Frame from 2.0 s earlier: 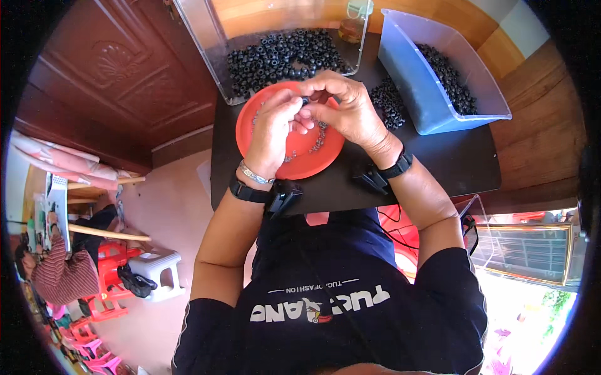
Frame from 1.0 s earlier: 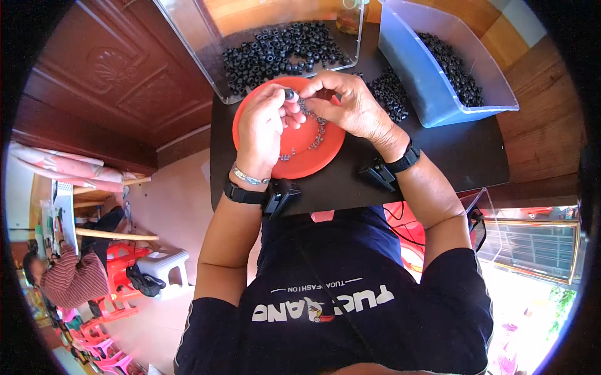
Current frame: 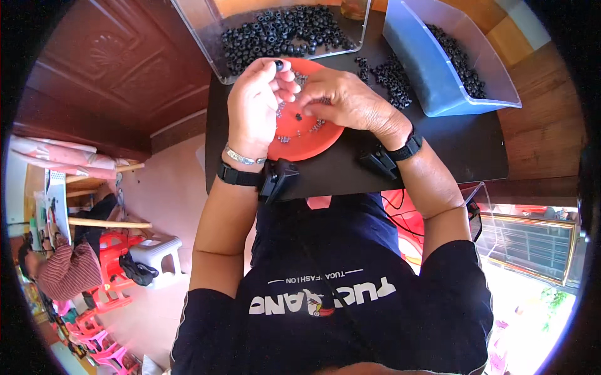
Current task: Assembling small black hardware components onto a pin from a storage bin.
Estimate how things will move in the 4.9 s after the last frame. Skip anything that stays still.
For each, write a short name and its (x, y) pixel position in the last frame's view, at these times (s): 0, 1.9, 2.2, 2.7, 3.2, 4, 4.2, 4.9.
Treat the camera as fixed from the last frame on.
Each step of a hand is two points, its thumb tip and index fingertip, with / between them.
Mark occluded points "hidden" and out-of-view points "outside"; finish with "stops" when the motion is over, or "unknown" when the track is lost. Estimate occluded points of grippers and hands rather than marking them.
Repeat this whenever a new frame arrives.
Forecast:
black plastic ring housing: (279, 65) (303, 80) (303, 82) (306, 79) (305, 76) (291, 68) (290, 69) (302, 74)
small black plastic insert: (299, 117) (299, 117) (299, 117) (299, 117) (299, 117) hidden hidden (318, 70)
left hand: (266, 64)/(286, 67) (295, 79)/(306, 78) (296, 79)/(306, 80) (294, 75)/(307, 80) (291, 71)/(309, 77) (279, 68)/(290, 71) (277, 69)/(292, 71) (290, 71)/(303, 78)
right hand: (313, 110)/(306, 104) (316, 81)/(317, 75) (314, 83)/(317, 76) (310, 87)/(315, 72) (311, 83)/(307, 67) (307, 120)/(300, 113) (301, 101)/(297, 96) (326, 67)/(314, 67)

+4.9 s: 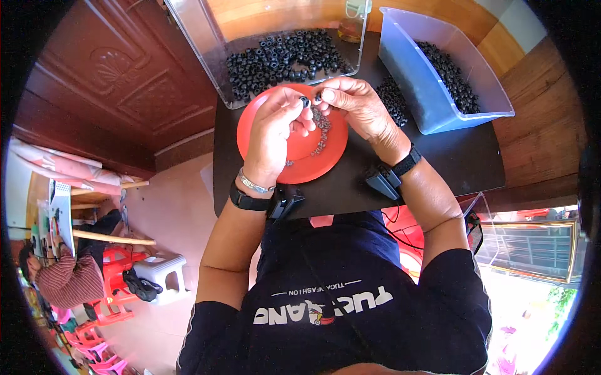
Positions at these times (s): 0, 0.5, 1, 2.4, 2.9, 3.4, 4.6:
black plastic ring housing: (304, 101) (310, 105) (314, 108) (310, 109) (307, 105) (312, 111) (307, 105)
left hand: (292, 98)/(305, 105) (306, 106)/(310, 108) (305, 106)/(313, 110) (300, 104)/(313, 102) (298, 102)/(311, 98) (302, 106)/(317, 105) (295, 101)/(307, 104)
right hand: (326, 94)/(315, 93) (324, 100)/(314, 96) (323, 102)/(314, 97) (314, 120)/(307, 96) (314, 114)/(308, 92) (319, 102)/(313, 102) (309, 117)/(314, 87)

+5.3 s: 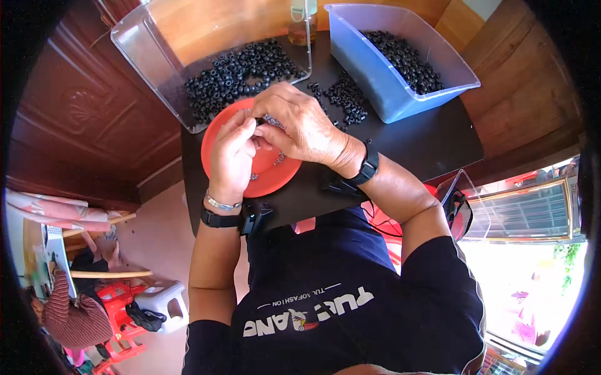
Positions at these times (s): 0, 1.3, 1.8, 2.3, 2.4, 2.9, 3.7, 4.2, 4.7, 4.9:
black plastic ring housing: hidden hidden hidden (250, 109) (250, 111) (248, 110) (248, 112) (248, 112) (227, 109) (228, 109)
left hand: (247, 119)/(263, 118) (226, 113)/(238, 115) (232, 110)/(244, 114) (239, 112)/(253, 110) (240, 113)/(253, 109) (242, 113)/(248, 109) (238, 114)/(248, 115) (237, 112)/(249, 111) (216, 113)/(231, 112) (217, 112)/(230, 111)
right hand: (264, 128)/(259, 112) (285, 76)/(282, 68) (272, 84)/(265, 82) (257, 111)/(243, 97) (256, 115)/(241, 99) (256, 119)/(245, 105) (254, 123)/(247, 109) (253, 125)/(246, 107) (266, 133)/(256, 126) (269, 133)/(259, 128)

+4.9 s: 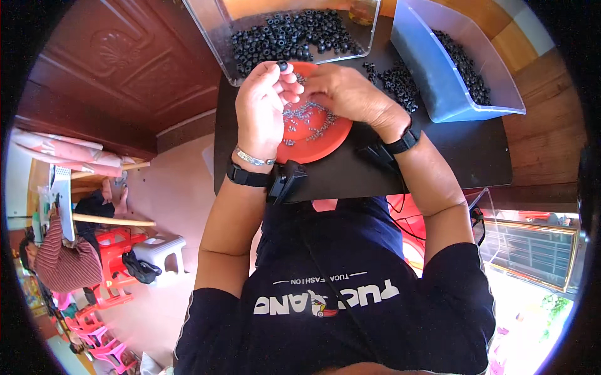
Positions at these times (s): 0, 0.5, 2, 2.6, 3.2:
black plastic ring housing: (283, 66) (283, 65) (311, 77) (307, 78) (297, 74)
left hand: (271, 66)/(284, 69) (269, 66)/(286, 68) (302, 76)/(312, 83) (298, 75)/(309, 80) (285, 72)/(303, 76)
right hand: (317, 101)/(308, 94) (318, 106)/(311, 102) (320, 63)/(310, 67) (313, 72)/(306, 72) (310, 75)/(304, 67)

